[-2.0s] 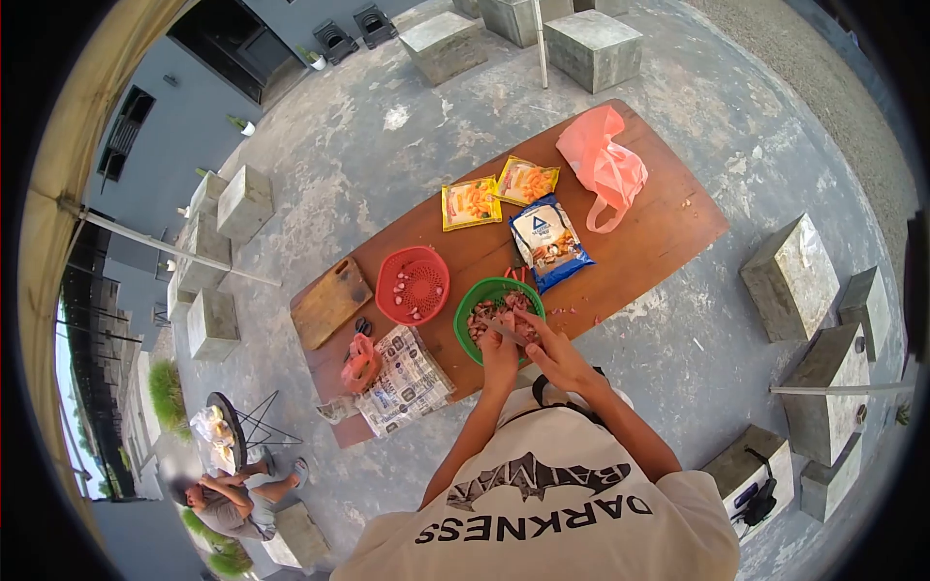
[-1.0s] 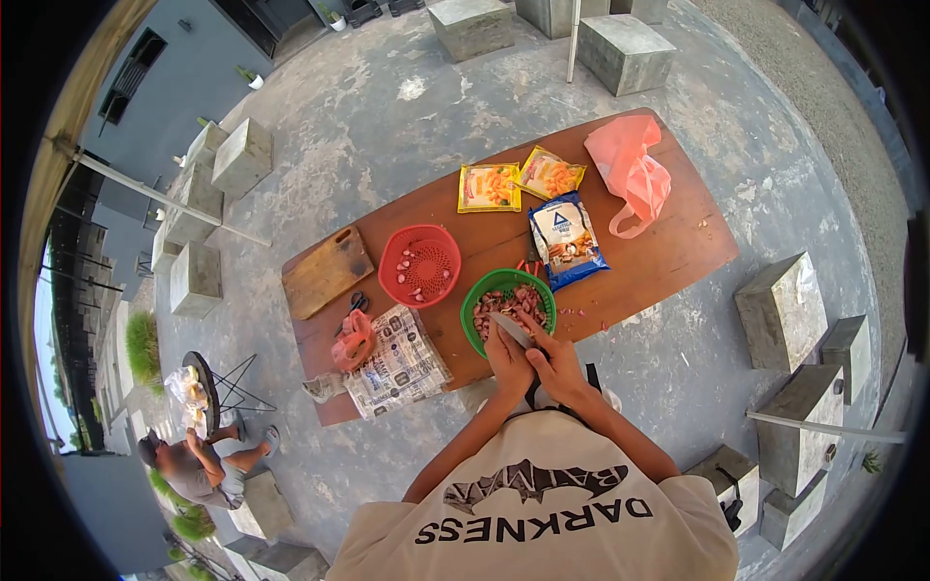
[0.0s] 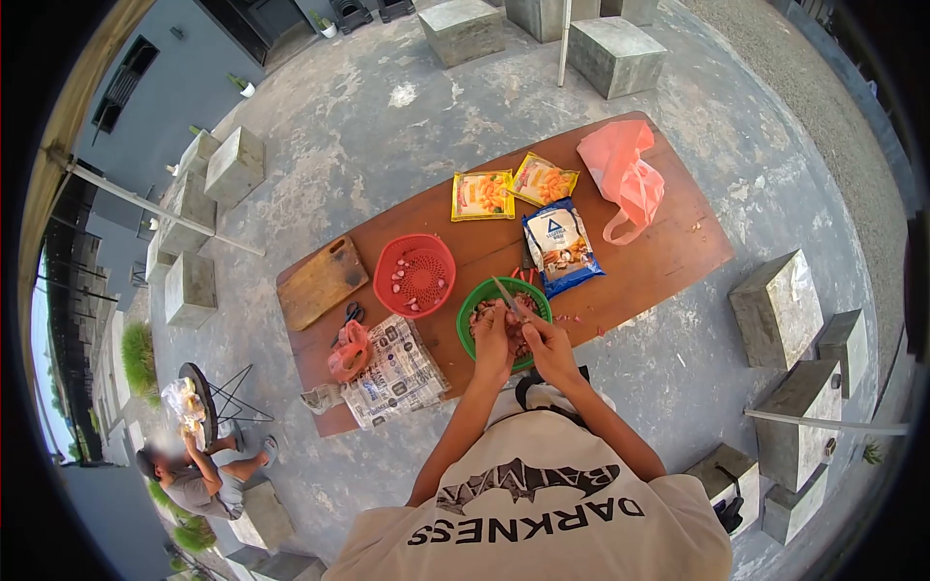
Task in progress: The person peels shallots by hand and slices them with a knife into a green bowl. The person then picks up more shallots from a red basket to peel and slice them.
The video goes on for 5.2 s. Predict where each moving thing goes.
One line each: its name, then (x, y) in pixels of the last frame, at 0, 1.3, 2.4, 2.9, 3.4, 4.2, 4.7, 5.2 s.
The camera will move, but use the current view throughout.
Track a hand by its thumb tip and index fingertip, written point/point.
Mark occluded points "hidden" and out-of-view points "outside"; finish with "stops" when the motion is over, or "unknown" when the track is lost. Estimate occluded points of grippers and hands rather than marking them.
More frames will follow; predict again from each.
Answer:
small kitchen knife: (513, 305) (495, 353) (524, 307) (495, 351) (490, 345) (493, 342) (501, 325) (523, 319)
pink-purple shallot: (513, 318) (494, 336) (496, 346) (489, 338) (491, 336) (494, 336) (500, 336) (501, 340)
left hand: (499, 304)/(513, 311) (494, 334)/(504, 319) (485, 343)/(498, 333) (489, 350)/(491, 333) (495, 352)/(493, 333) (495, 351)/(493, 333) (498, 346)/(498, 325) (500, 345)/(498, 322)
right hand: (525, 326)/(519, 308) (507, 366)/(505, 317) (533, 328)/(530, 317) (502, 365)/(510, 327) (501, 360)/(505, 330) (505, 356)/(502, 328) (514, 343)/(505, 328) (526, 333)/(520, 324)

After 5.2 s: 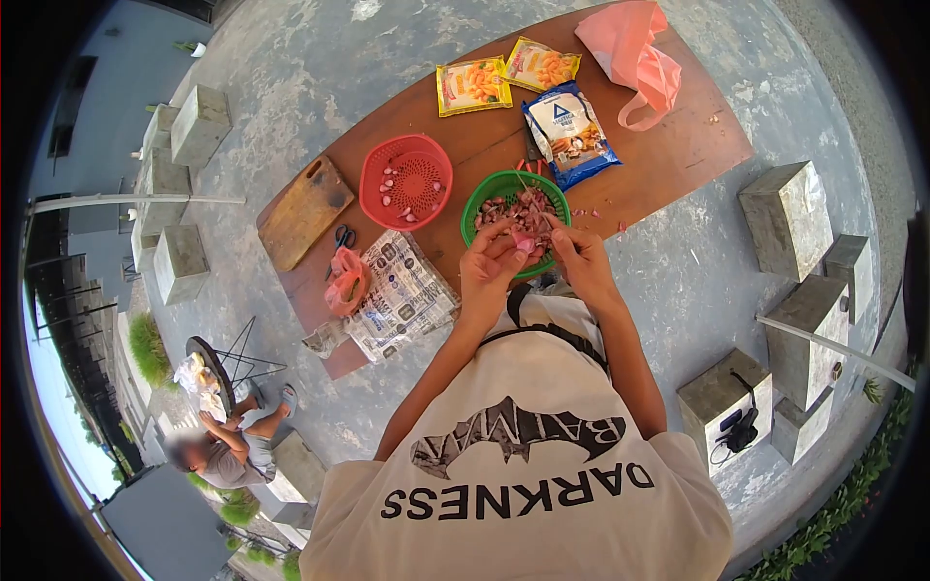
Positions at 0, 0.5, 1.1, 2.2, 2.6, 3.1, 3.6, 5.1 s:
small kitchen knife: (546, 216) (501, 239) (499, 242) (524, 231) (513, 233) (536, 212) (498, 258) (522, 233)
pink-purple shallot: (525, 245) (494, 237) (498, 248) (508, 256) (498, 253) (492, 246) (495, 247) (495, 262)
left hand: (525, 252)/(518, 223) (498, 245)/(487, 227) (506, 257)/(502, 238) (497, 256)/(507, 236) (499, 258)/(501, 237) (484, 247)/(492, 234) (490, 254)/(497, 242) (499, 272)/(488, 249)
right hand: (553, 234)/(542, 224) (522, 252)/(529, 208) (519, 260)/(512, 226) (533, 252)/(532, 226) (526, 253)/(524, 229) (548, 234)/(548, 214) (515, 273)/(510, 234) (536, 256)/(537, 220)

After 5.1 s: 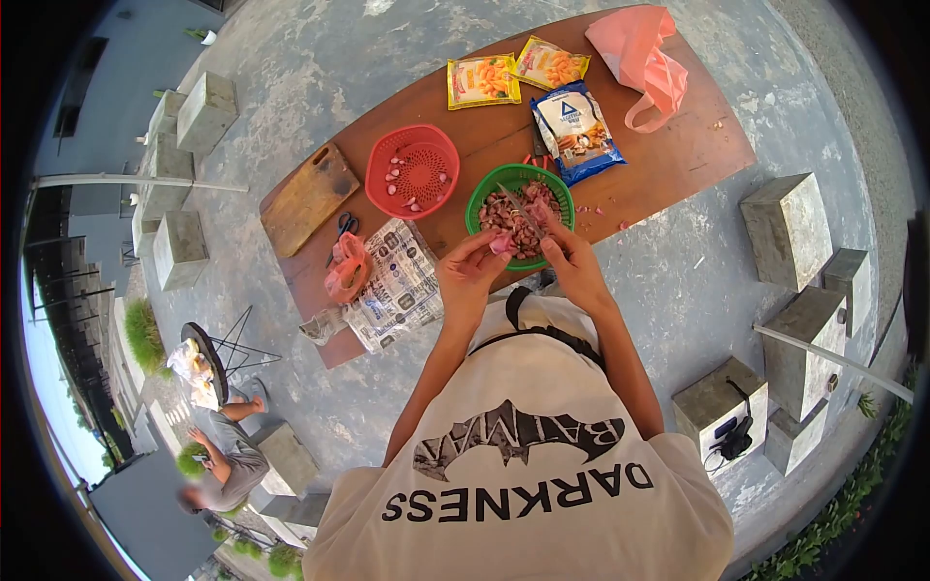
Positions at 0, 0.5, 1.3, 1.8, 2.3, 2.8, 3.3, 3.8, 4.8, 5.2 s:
small kitchen knife: (529, 219) (509, 267) (514, 271) (524, 246) (571, 224) (527, 250) (526, 238) (525, 250) (518, 242) (533, 223)
pink-purple shallot: (501, 245) (504, 251) (510, 254) (520, 251) (526, 247) (519, 249) (526, 257) (528, 245) stops
left hand: (505, 256)/(495, 233) (509, 267)/(500, 248) (514, 266)/(504, 256) (521, 259)/(513, 242) (529, 264)/(525, 241) (529, 261)/(518, 237) (531, 271)/(524, 247) (529, 261)/(522, 237) (522, 254)/(520, 228) (522, 250)/(527, 226)
right hand: (542, 241)/(544, 207) (525, 281)/(511, 235) (529, 286)/(517, 242) (537, 266)/(527, 235) (578, 246)/(569, 226) (542, 265)/(539, 230) (539, 261)/(531, 234) (543, 266)/(538, 234) (541, 267)/(535, 228) (546, 249)/(540, 216)

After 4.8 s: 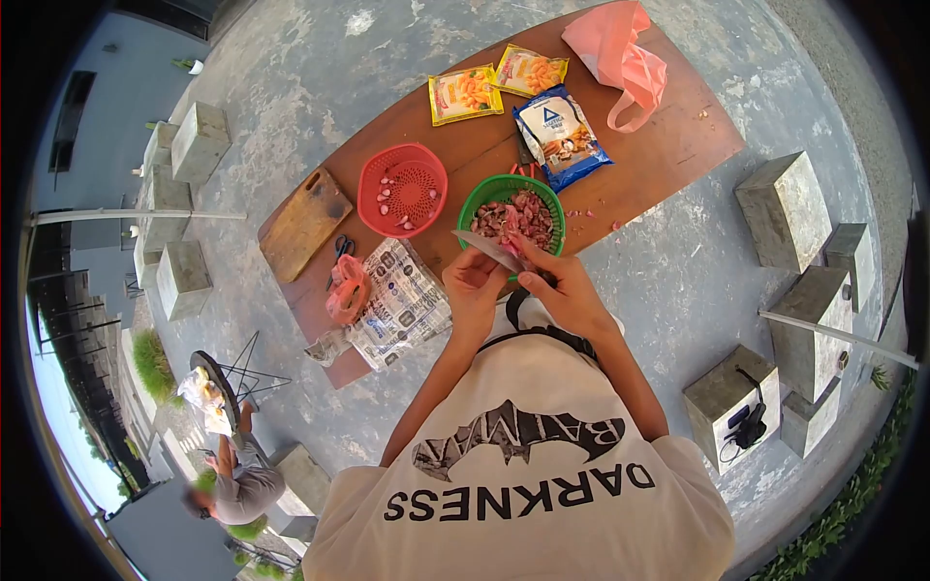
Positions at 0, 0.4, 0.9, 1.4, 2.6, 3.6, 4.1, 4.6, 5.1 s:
small kitchen knife: (503, 256) (515, 236) (500, 270) (527, 227) (506, 233) (506, 241) (498, 248) stops
pink-purple shallot: (507, 250) (513, 251) (505, 255) (504, 263) (425, 207) hidden hidden hidden hidden
left hand: (507, 266)/(503, 241) (507, 263)/(510, 239) (492, 266)/(498, 246) (489, 266)/(501, 248) (419, 208)/(426, 201) (487, 234)/(501, 234) (486, 252)/(498, 249) (496, 257)/(493, 244) (499, 258)/(492, 244)
right hand: (526, 278)/(519, 240) (530, 260)/(523, 228) (523, 291)/(512, 241) (537, 258)/(532, 232) (515, 245)/(520, 236) (516, 252)/(512, 220) (508, 256)/(503, 234) stops

